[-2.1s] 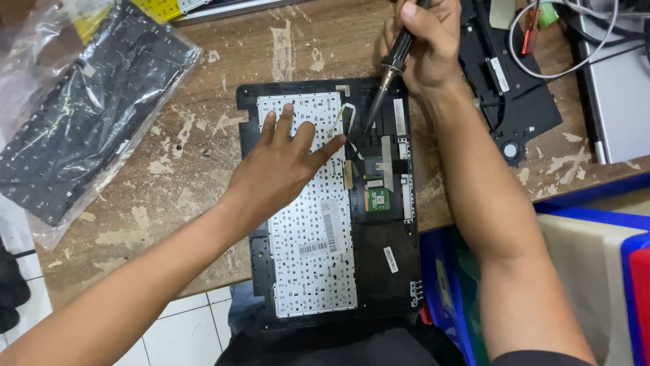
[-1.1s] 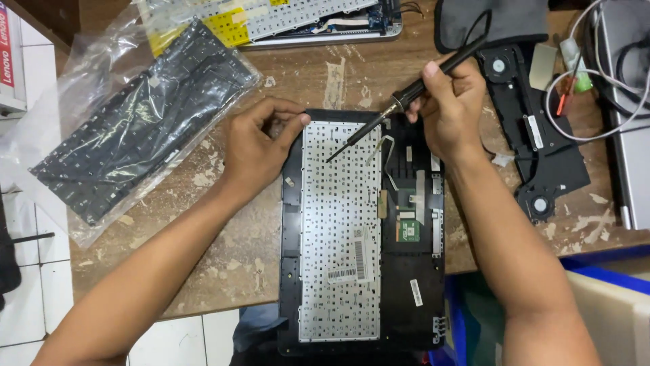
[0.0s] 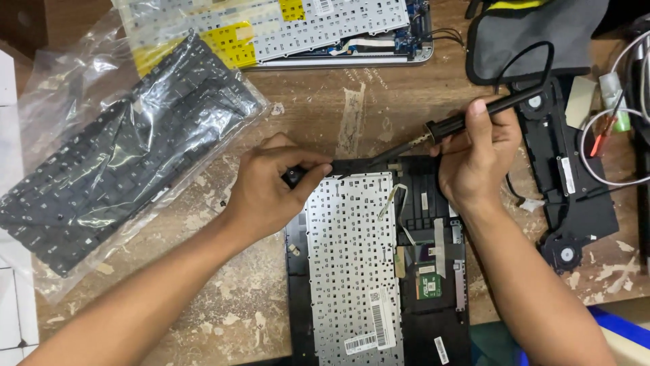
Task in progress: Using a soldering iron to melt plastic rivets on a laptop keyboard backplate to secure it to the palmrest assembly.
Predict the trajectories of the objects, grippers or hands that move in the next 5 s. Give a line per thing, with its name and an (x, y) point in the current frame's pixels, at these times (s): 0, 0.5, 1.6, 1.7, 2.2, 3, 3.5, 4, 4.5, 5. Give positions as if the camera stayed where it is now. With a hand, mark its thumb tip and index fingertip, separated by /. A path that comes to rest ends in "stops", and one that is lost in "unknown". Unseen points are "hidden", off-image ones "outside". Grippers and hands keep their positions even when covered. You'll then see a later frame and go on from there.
left hand: (323, 169)/(327, 165) (325, 174)/(331, 169) (326, 175)/(329, 168) (327, 176)/(330, 167) (328, 177)/(330, 165) (325, 180)/(324, 162) (325, 179)/(318, 162) stops
right hand: (478, 102)/(463, 112) (475, 106)/(468, 112) (467, 108)/(464, 115) (467, 107)/(464, 115) (465, 106)/(462, 115) (464, 106)/(463, 114) stops

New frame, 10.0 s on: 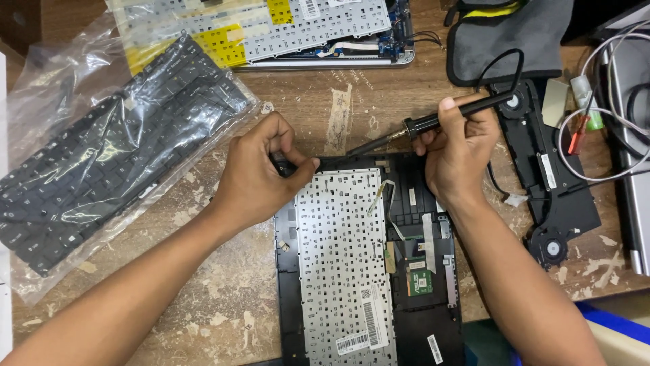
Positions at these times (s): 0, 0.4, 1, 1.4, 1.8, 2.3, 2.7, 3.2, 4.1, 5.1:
left hand: (306, 166)/(290, 156) (307, 166)/(292, 156) (308, 167)/(295, 159) (310, 168)/(296, 160) (309, 170)/(295, 160) (309, 170)/(297, 162) (309, 168)/(295, 160) (308, 170)/(296, 162) (305, 162)/(291, 154) (305, 149)/(290, 146)

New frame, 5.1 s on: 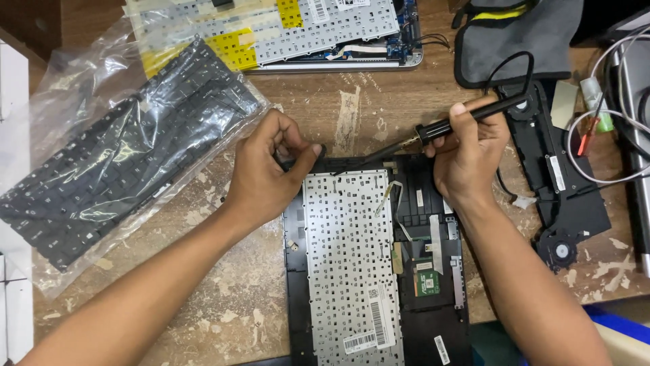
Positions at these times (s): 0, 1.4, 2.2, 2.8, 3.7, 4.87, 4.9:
small black plastic scrap: (287, 163) (276, 121) (300, 141) stops
left hand: (315, 151)/(300, 148) (262, 116)/(245, 135) (293, 145)/(291, 147) (316, 194)/(320, 194) (327, 230)/(325, 192) stops
right hand: (457, 105)/(458, 115) (452, 102)/(452, 112) (456, 104)/(454, 115) (456, 104)/(456, 115) (458, 105)/(458, 114) (456, 116)/(459, 126) (457, 118)/(461, 128)

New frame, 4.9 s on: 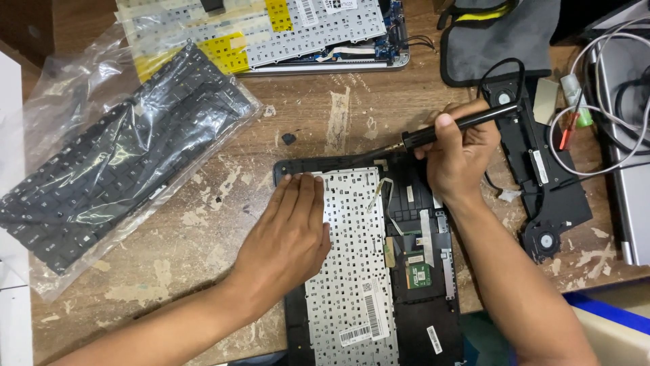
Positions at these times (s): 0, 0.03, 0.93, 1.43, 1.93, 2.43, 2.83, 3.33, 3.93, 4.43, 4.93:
black soldering iron: (420, 136) (420, 137) (422, 157) (427, 156) (432, 146) (422, 148) stops
right hand: (440, 113)/(444, 123) (441, 115)/(445, 124) (442, 157)/(452, 142) (446, 156)/(460, 146) (456, 140)/(470, 130) (444, 143)/(454, 133) (443, 142)/(453, 132) (445, 144)/(456, 134) (444, 145)/(455, 137) (449, 148)/(462, 140) (446, 145)/(459, 136)

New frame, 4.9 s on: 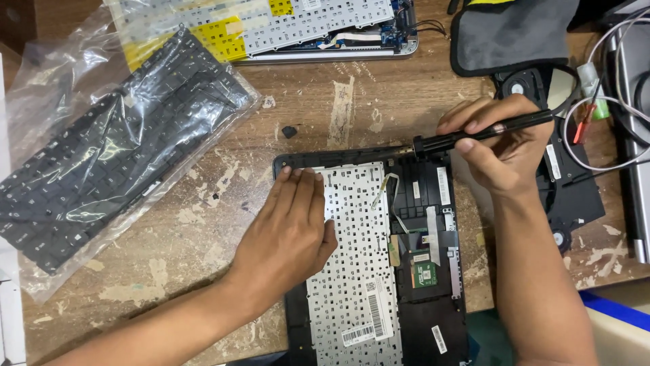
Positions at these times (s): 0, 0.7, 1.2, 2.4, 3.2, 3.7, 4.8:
black soldering iron: (434, 143) (432, 144) (433, 149) (468, 136) (458, 137) (452, 140) (429, 135)
left hand: (331, 220)/(321, 180) (330, 220)/(320, 180) (328, 219)/(320, 178) (330, 220)/(322, 178) (312, 180)/(318, 177) (310, 158)/(319, 140) (309, 149)/(303, 146)
right hand: (458, 140)/(471, 131) (456, 140)/(469, 134) (455, 143)/(468, 138) (496, 133)/(517, 121) (483, 125)/(500, 117) (478, 127)/(494, 121) (445, 121)/(451, 115)

